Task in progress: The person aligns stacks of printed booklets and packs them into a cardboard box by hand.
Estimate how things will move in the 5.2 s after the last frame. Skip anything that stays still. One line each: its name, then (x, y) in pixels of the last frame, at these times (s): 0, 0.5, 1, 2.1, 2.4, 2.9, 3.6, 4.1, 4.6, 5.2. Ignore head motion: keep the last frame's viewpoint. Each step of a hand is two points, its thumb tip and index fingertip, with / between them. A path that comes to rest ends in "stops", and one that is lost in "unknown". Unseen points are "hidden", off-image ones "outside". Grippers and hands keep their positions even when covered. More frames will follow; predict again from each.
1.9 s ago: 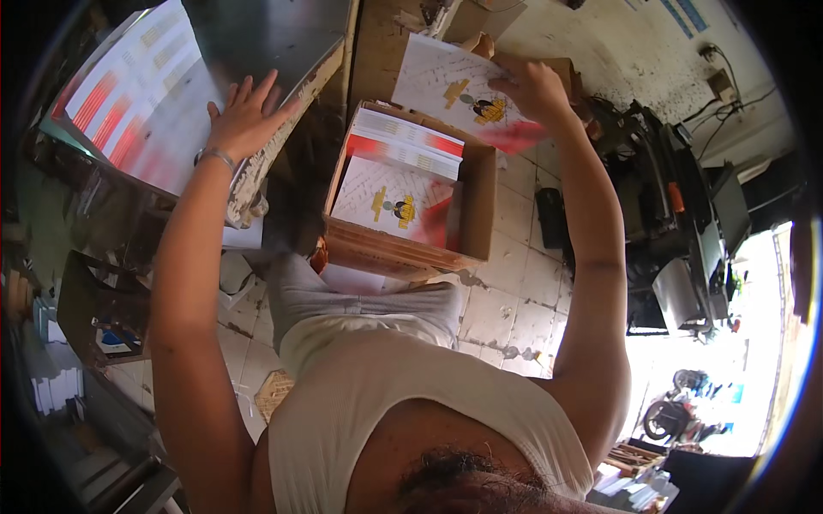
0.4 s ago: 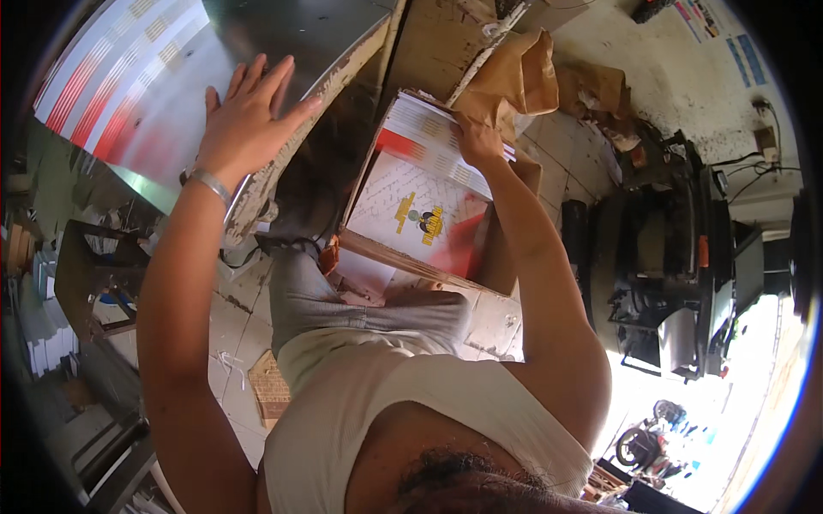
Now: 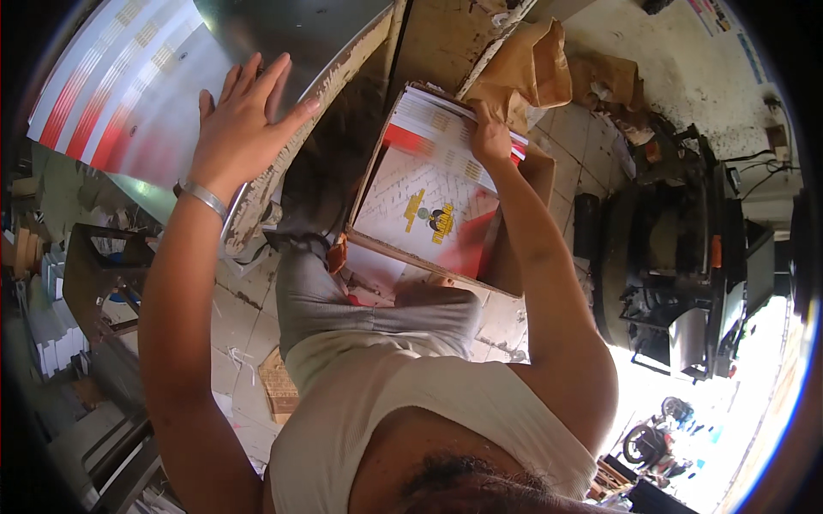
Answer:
thin red and white booklet bundle: (460, 116) (463, 111) (459, 116) (562, 52) (292, 59) stops
right hand: (468, 119)/(468, 112) (468, 120)/(472, 114) (462, 118)/(496, 95) (559, 3)/outside (308, 111)/(302, 80) (539, 186)/(531, 175) (460, 154)/(445, 152) (470, 176)/(467, 165) (475, 177)/(471, 170) (467, 181)/(463, 170)

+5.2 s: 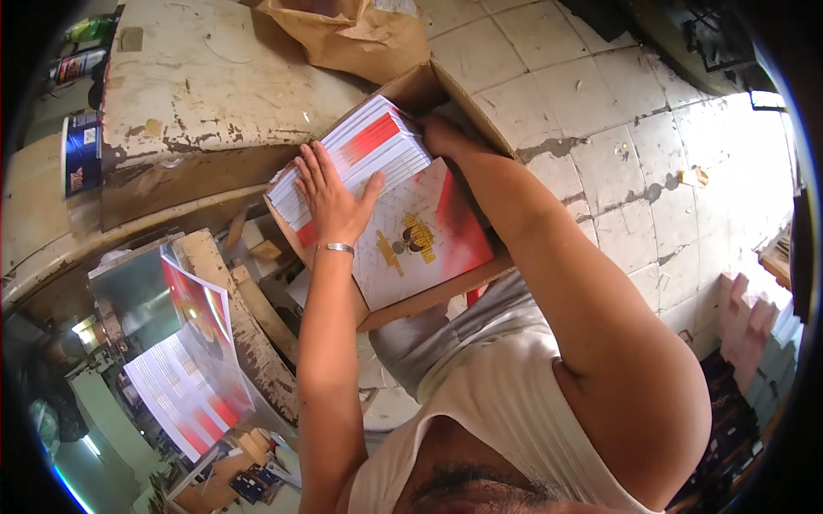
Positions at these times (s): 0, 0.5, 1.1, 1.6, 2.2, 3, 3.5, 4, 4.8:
thin red and white booklet bundle: (203, 324) (203, 324) (203, 324) (203, 324) (224, 342) (331, 383) (410, 311) (409, 210) (405, 215)
left hand: (382, 173)/(313, 142) (347, 124)/(278, 111) (368, 339)/(327, 324) (350, 390)/(309, 383) (290, 379)/(247, 382) (358, 438)/(355, 437) (374, 381)/(374, 381) (375, 344)/(347, 336) (369, 284)/(367, 275)
right hand: (420, 133)/(408, 126) (417, 134)/(415, 118) (405, 86)/(373, 119) (408, 91)/(421, 102) (564, 190)/(553, 156) (386, 362)/(361, 325) (497, 292)/(478, 255) (474, 199)/(482, 183) (447, 177)/(457, 192)

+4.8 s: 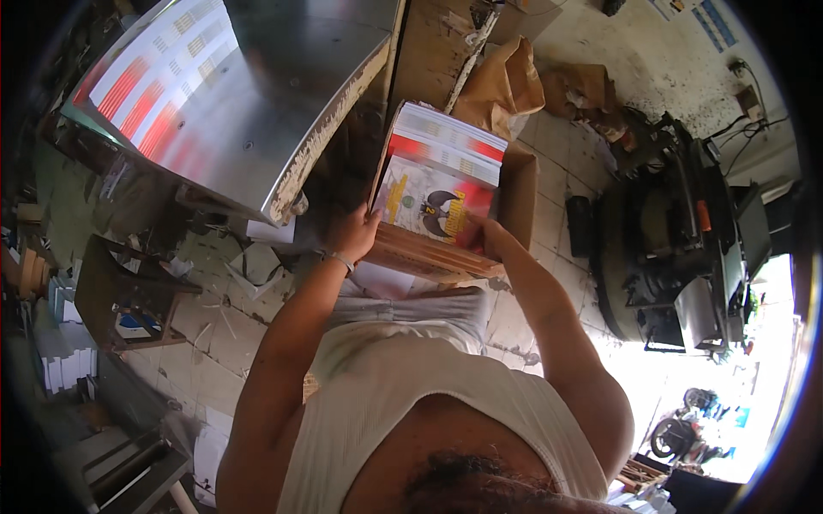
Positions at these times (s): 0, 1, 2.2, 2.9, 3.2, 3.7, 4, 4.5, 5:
stack of red and white booklets: (122, 49) (122, 49) (123, 82) (178, 132) (162, 77) (245, 90) (246, 80) (234, 94) (227, 91)
left hand: (380, 211)/(373, 208) (244, 153)/(223, 130) (107, 165)/(153, 105) (141, 180)/(161, 150) (292, 168)/(228, 139) (190, 137)/(126, 143) (183, 108)/(154, 96) (178, 152)/(165, 142) (192, 142)/(176, 151)
right hand: (471, 213)/(463, 227) (426, 135)/(442, 106) (136, 56)/(111, 54) (138, 231)/(181, 99) (200, 246)/(221, 79) (339, 88)/(326, 60) (366, 38)/(344, 3) (346, 98)/(350, 38) (363, 98)/(378, 43)

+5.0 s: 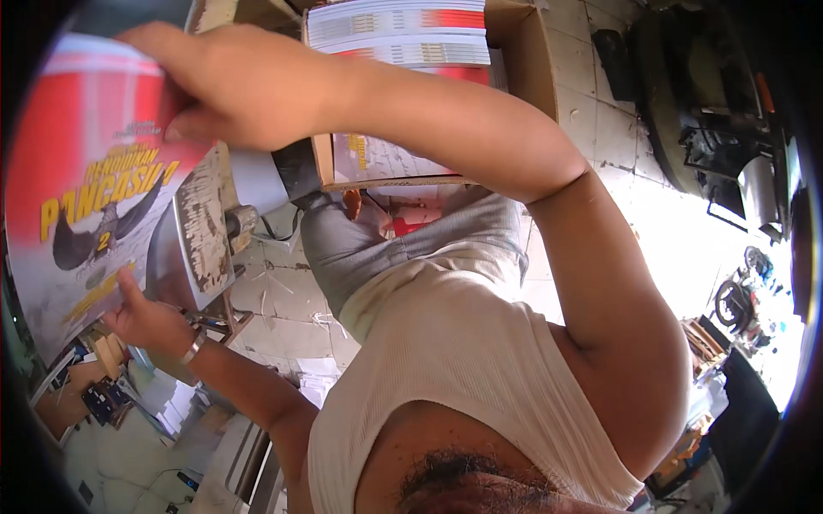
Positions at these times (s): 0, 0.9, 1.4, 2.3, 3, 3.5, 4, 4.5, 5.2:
stack of red and white booklets: (100, 199) (435, 167) (429, 144) (419, 119) (412, 107) stops
left hand: (115, 272)/(114, 281) (366, 212)/(321, 169) (371, 186)/(325, 148) (341, 145)/(293, 121) (361, 200)/(311, 163) (107, 327)/(81, 334) (60, 255)/(51, 252) stops
right hand: (176, 136)/(130, 62) (507, 181)/(510, 146) (506, 156)/(507, 130) (484, 133)/(491, 117) (473, 102)/(471, 104) (459, 113)/(479, 75) (440, 182)/(444, 143) stops

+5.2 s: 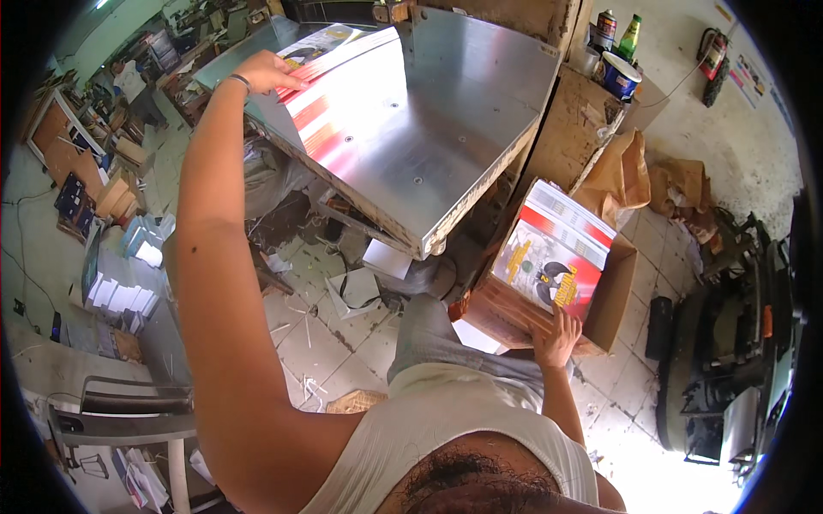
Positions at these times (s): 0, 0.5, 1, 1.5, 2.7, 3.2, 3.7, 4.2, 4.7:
stack of red and white booklets: (332, 54) (335, 53) (337, 52) (325, 53) (564, 218) (570, 285) (554, 279) stops
left hand: (302, 88)/(288, 82) (306, 91)/(292, 81) (305, 90)/(296, 76) (289, 72)/(312, 32) (451, 162)/(536, 154) (520, 269)/(551, 272) (515, 281)/(538, 240) (499, 288)/(483, 260) (494, 290)/(484, 269)
right hand: (534, 326)/(557, 303) (533, 325)/(556, 303) (535, 322)/(557, 301) (534, 326)/(555, 302) (636, 320)/(581, 284) (609, 298)/(596, 293) (587, 292)/(575, 290) (590, 287)/(581, 285) (590, 295)/(586, 290)

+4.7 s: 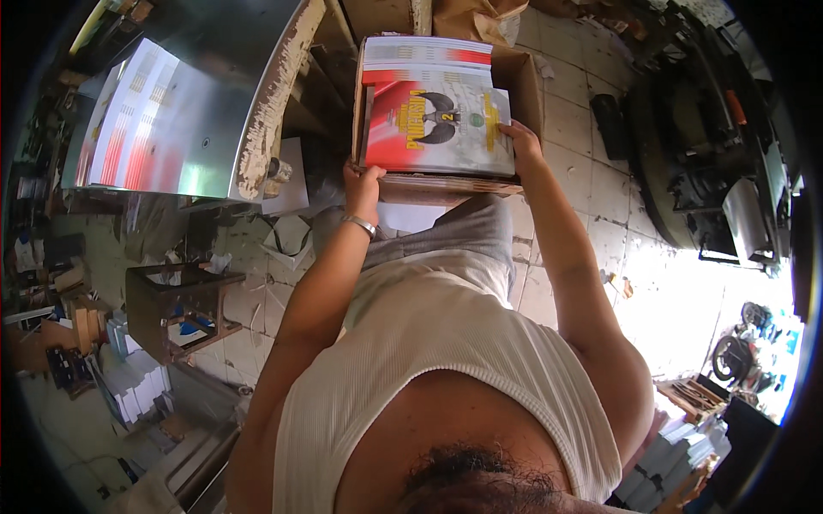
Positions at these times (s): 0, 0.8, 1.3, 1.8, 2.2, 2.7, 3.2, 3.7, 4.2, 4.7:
stack of red and white booklets: (438, 128) (428, 122) (421, 121) (425, 123) (419, 121) stops
left hand: (382, 171)/(364, 156) (362, 138)/(362, 137) (360, 154)/(361, 148) (361, 156)/(363, 147) (354, 168)/(334, 155) (106, 157)/(65, 162) (111, 172)/(96, 154) (121, 170)/(107, 147) (115, 175)/(98, 162) (113, 174)/(99, 154)
right hand: (499, 122)/(493, 119) (473, 125)/(480, 126) (479, 102)/(472, 110) (495, 97)/(464, 106) (497, 95)/(466, 102) (503, 123)/(517, 104) (455, 174)/(482, 127) (461, 180)/(491, 131) (457, 173)/(494, 127) (419, 119)/(456, 62)

